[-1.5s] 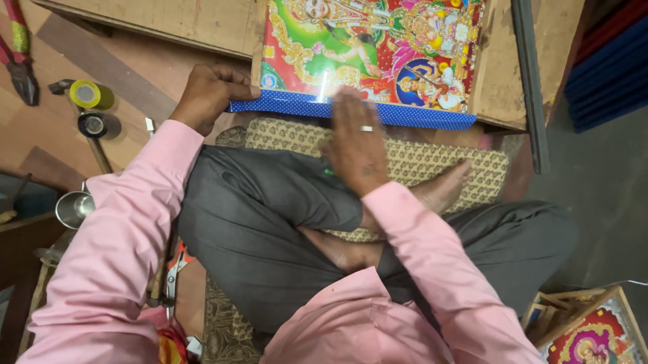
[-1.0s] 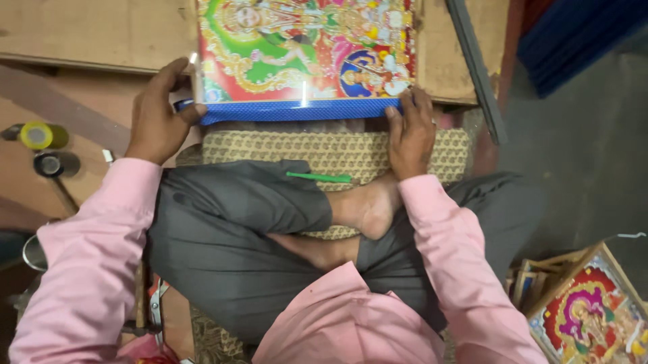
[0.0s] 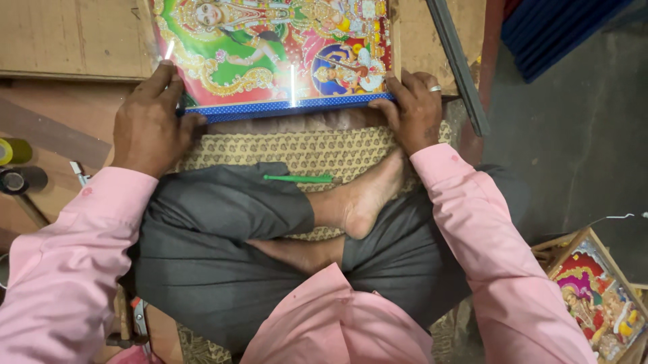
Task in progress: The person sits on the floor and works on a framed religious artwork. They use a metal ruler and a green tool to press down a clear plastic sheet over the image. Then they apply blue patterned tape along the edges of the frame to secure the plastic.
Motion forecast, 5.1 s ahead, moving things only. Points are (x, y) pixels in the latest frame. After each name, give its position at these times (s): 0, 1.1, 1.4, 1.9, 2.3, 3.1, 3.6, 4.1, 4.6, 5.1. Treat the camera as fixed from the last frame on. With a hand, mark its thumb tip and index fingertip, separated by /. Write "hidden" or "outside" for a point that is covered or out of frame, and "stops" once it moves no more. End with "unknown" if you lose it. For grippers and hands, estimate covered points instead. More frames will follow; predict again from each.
framed religious picture with clear cover: (275, 45) (277, 38) (276, 34) (278, 33) (272, 32) (271, 32) (279, 21) (318, 62) (357, 87) (283, 112)
blue dotted tape roll: (182, 109) hidden hidden hidden hidden hidden (167, 130) (238, 212) (540, 231) (554, 191)
left hand: (204, 121)/(181, 79) (217, 124)/(182, 84) (226, 117)/(183, 77) (223, 116)/(182, 75) (206, 122)/(182, 80) (175, 122)/(177, 79) (181, 83)/(163, 83) (207, 139)/(201, 133) (259, 98)/(224, 72) (319, 141)/(319, 138)
right hand: (375, 103)/(390, 75) (383, 110)/(392, 75) (288, 114)/(290, 65) (269, 115)/(275, 70) (266, 113)/(264, 86) (390, 102)/(388, 74) (320, 108)/(315, 104) (348, 116)/(346, 93) (470, 91)/(452, 49) (357, 149)/(327, 120)

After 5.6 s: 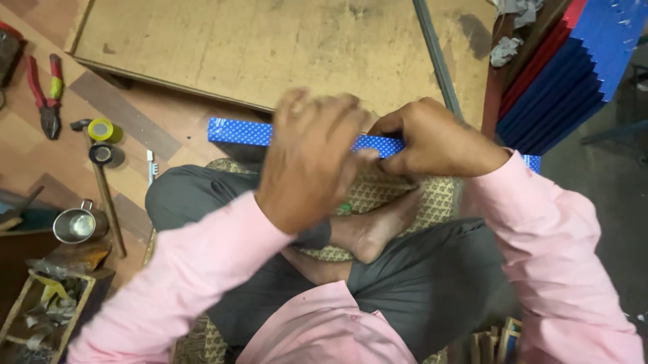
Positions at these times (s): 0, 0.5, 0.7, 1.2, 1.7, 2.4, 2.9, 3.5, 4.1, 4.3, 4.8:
framed religious picture with clear cover: (370, 157) (364, 158) (371, 158) (361, 154) (360, 156) (361, 158) (394, 159) (362, 174) (358, 167) (363, 161) (359, 159)
blue dotted tape roll: (531, 164) (535, 167) (542, 166) (525, 157) (503, 165) (508, 165) (552, 171) (506, 184) (517, 179) (514, 176) (512, 171)
left hand: (366, 160)/(359, 130) (370, 136)/(349, 143) (370, 133)/(348, 142) (380, 164)/(390, 135) (290, 156)/(298, 129) (236, 152)/(231, 131) (374, 183)/(402, 143) (506, 191)/(511, 178) (485, 180)/(483, 175) (407, 178)/(406, 158) (226, 143)/(221, 122)
right hand: (383, 166)/(372, 142) (390, 174)/(381, 157) (410, 171)/(403, 158) (404, 159)/(405, 140) (390, 160)/(394, 143) (394, 164)/(402, 148) (429, 175)/(458, 141) (536, 172)/(523, 158) (521, 167)/(529, 153) (519, 163)/(531, 149) (526, 152)/(537, 138)

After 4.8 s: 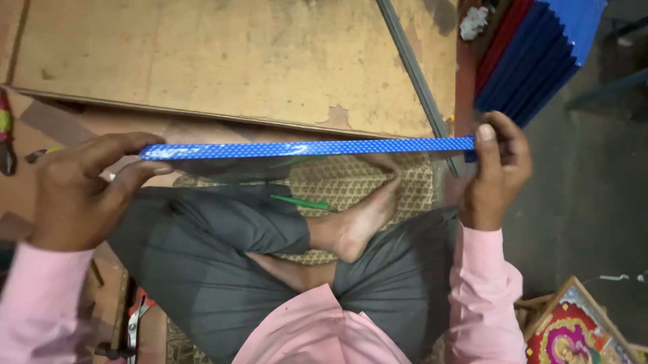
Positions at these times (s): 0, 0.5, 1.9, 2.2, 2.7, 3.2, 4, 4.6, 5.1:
framed religious picture with clear cover: (309, 159) (314, 157) (302, 67) (297, 60) (298, 84) (290, 72) (291, 85) (292, 85) (294, 94)
blue dotted tape roll: (476, 150) (479, 147) (480, 139) (440, 171) (365, 196) (362, 166) (363, 166) (341, 173) (211, 168)
left hand: (159, 162)/(150, 139) (163, 156)/(160, 142) (278, 170)/(278, 161) (269, 156)/(261, 153) (237, 125)/(227, 121) (230, 106)/(202, 108) (311, 175)/(306, 170) (343, 191)/(340, 178) (229, 173)/(206, 172)
right hand: (487, 128)/(497, 112) (244, 179)/(237, 139) (400, 55)/(400, 30) (396, 50)/(390, 43) (367, 154)/(359, 143) (374, 137)/(361, 136) stops

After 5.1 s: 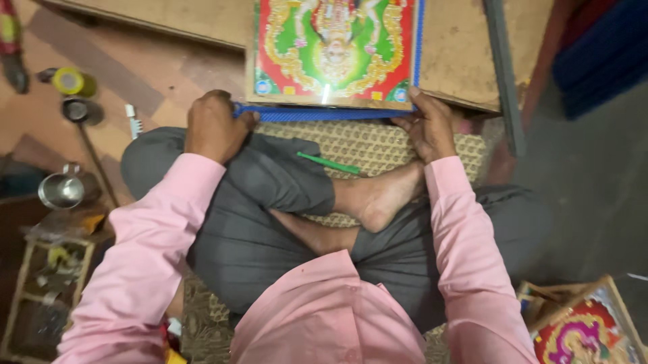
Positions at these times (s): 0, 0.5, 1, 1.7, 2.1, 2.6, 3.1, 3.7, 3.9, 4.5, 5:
framed religious picture with clear cover: (336, 28) (334, 38) (336, 35) (336, 35) (336, 36) (336, 37) (335, 28) (355, 5) (375, 17) (440, 46) (399, 77)
blue dotted tape roll: (235, 109) (233, 105) (233, 103) (233, 101) (240, 110) (242, 110) (244, 113) (274, 135) (316, 155) (451, 221) (514, 206)
left hand: (254, 117)/(230, 113) (257, 114)/(244, 100) (255, 107)/(247, 100) (253, 100)/(246, 97) (255, 100)/(248, 98) (256, 100)/(249, 98) (257, 99)/(251, 99) (288, 118)/(285, 116) (328, 137)/(323, 137) (297, 6)/outside (340, 132)/(338, 136)
right hand: (418, 91)/(408, 90) (414, 121)/(421, 103) (418, 112)/(421, 107) (415, 108)/(421, 104) (417, 107)/(425, 99) (417, 100)/(421, 99) (268, 99)/(296, 91) (351, 99)/(361, 81) (378, 111)/(383, 93) (497, 160)/(507, 124) (526, 177)/(508, 125)

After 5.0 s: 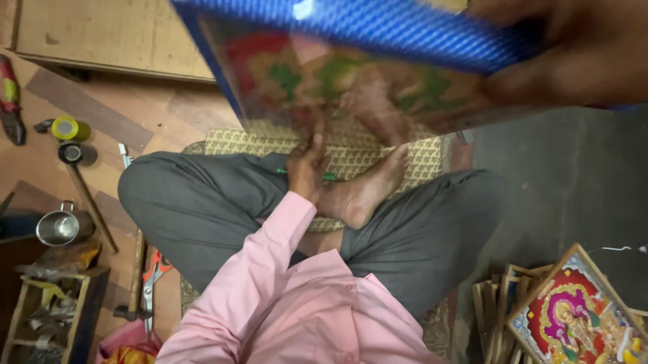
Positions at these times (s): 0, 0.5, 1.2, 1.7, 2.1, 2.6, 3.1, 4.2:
framed religious picture with clear cover: (354, 81) (342, 94) (365, 106) (360, 122) (362, 115) (375, 125) (346, 130) (328, 130)
blue dotted tape roll: (464, 166) (545, 100) (536, 103) (531, 104) (536, 100) (558, 91) (547, 96) (524, 108)
left hand: (316, 142)/(315, 146) (394, 109)/(403, 68) (403, 36)/(391, 31) (402, 55)/(378, 49) (451, 62)/(428, 42) (442, 35)/(426, 19) (362, 51)/(343, 26) (228, 37)/(225, 38)
right hand: (455, 123)/(434, 89) (421, 102)/(400, 70) (459, 84)/(470, 59) (497, 63)/(502, 70) (507, 56)/(506, 71) (466, 102)/(467, 79) (433, 92)/(435, 80) (386, 82)/(372, 69)

